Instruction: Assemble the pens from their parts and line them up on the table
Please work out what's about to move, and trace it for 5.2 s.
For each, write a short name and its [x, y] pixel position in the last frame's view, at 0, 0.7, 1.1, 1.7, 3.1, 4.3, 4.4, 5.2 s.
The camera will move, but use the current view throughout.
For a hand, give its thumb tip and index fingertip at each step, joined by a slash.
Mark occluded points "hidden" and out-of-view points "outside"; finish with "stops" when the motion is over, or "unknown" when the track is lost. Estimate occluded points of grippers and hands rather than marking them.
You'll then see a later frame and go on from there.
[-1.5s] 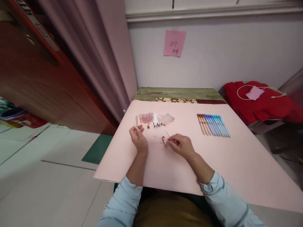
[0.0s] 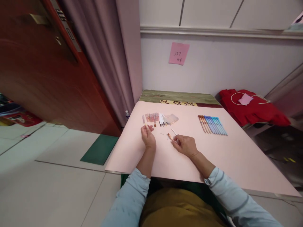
peach pen barrel: [146, 128] [147, 128] [149, 127] [155, 125] [165, 130] [163, 131] [162, 130] [156, 130]
left hand: [147, 126]/[149, 126] [148, 126]/[150, 126] [150, 126]/[151, 127] [158, 128]/[157, 127] [165, 132]/[167, 130] [168, 131]/[165, 132] [167, 130]/[164, 134] [161, 128]/[157, 128]
right hand: [173, 142]/[175, 141] [176, 137]/[177, 136] [162, 133]/[163, 135] [178, 124]/[177, 125] [174, 130]/[171, 130] [170, 129]/[168, 131] [168, 130]/[166, 135] [177, 128]/[176, 132]

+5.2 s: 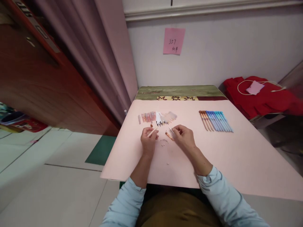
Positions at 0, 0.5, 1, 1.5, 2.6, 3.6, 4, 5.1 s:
peach pen barrel: [152, 132] [143, 130] [148, 130] [153, 131] [160, 133] [173, 131] [183, 132] [183, 133]
white ink refill: [172, 132] [172, 132] [172, 132] [171, 134] [172, 126] hidden hidden hidden
peach pen top with brown end: [169, 136] [169, 136] [169, 136] [169, 136] [169, 136] [169, 136] [169, 136] [148, 128]
small metal spring: [168, 164] [166, 164] [169, 150] hidden hidden hidden hidden hidden
left hand: [157, 131]/[153, 130] [145, 129]/[146, 128] [153, 130]/[152, 129] [157, 131]/[156, 129] [163, 134]/[164, 132] [157, 130]/[158, 130] [153, 131]/[153, 130] [150, 127]/[151, 128]
right hand: [174, 129]/[173, 133] [167, 160]/[168, 158] [172, 151]/[172, 153] [176, 136]/[178, 138] [172, 125]/[173, 127] [175, 135]/[177, 135] [189, 134]/[189, 133] [167, 131]/[168, 132]

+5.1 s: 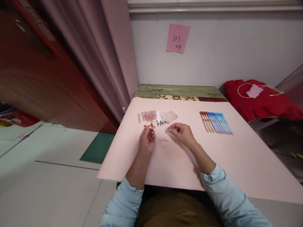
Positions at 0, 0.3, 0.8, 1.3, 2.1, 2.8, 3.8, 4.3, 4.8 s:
peach pen top with brown end: [149, 127] [150, 127] [154, 128] [159, 131] [163, 134] [153, 128] stops
left hand: [150, 126]/[152, 127] [150, 126]/[151, 127] [156, 128]/[153, 129] [163, 132]/[160, 130] [167, 135]/[165, 134] [154, 130]/[153, 128] stops
right hand: [169, 131]/[169, 132] [172, 139]/[171, 140] [173, 137]/[173, 138] [173, 131]/[172, 129] [170, 135]/[170, 133] [175, 131]/[174, 130] [170, 131]/[168, 130] [164, 128]/[163, 127] [167, 129]/[167, 131]

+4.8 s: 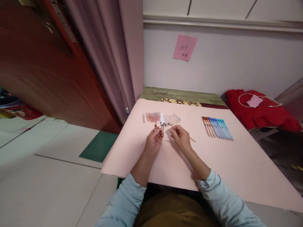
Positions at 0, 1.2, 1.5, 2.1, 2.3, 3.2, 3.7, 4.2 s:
peach pen top with brown end: [159, 129] [158, 128] [158, 127] [158, 128] [158, 128] [164, 131] stops
left hand: [160, 130]/[158, 128] [159, 130]/[158, 127] [158, 129]/[157, 127] [159, 130]/[158, 127] [159, 130]/[158, 127] [166, 132]/[164, 129] stops
right hand: [171, 130]/[170, 132] [174, 133]/[174, 135] [176, 142]/[176, 145] [173, 143]/[174, 146] [175, 142]/[175, 144] [173, 132]/[172, 131] stops

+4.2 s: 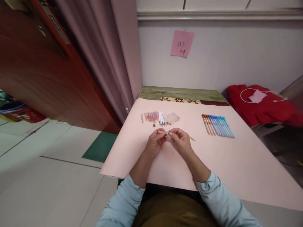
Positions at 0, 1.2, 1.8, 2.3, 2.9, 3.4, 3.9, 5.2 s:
peach pen barrel: [189, 137] [174, 138] [175, 137] [172, 137] [172, 139] [170, 137] stops
right hand: [171, 133]/[171, 133] [177, 139]/[175, 138] [178, 139]/[175, 138] [174, 140]/[172, 138] [173, 139]/[171, 139] [172, 139]/[170, 139] [171, 139]/[169, 140] [173, 137]/[171, 145]

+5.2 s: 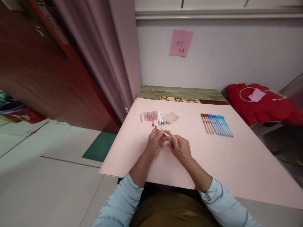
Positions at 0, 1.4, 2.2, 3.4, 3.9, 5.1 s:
peach pen top with brown end: [159, 129] [157, 129] [158, 128] [157, 129] [160, 128] [153, 126]
left hand: [164, 130]/[163, 131] [160, 129]/[159, 130] [162, 130]/[161, 130] [161, 129]/[161, 131] [163, 131]/[164, 131] [153, 128]/[153, 125]
right hand: [171, 136]/[169, 144] [169, 139]/[169, 144] [169, 140]/[169, 144] [166, 141]/[167, 140] [169, 138]/[167, 144] [168, 142]/[168, 145]

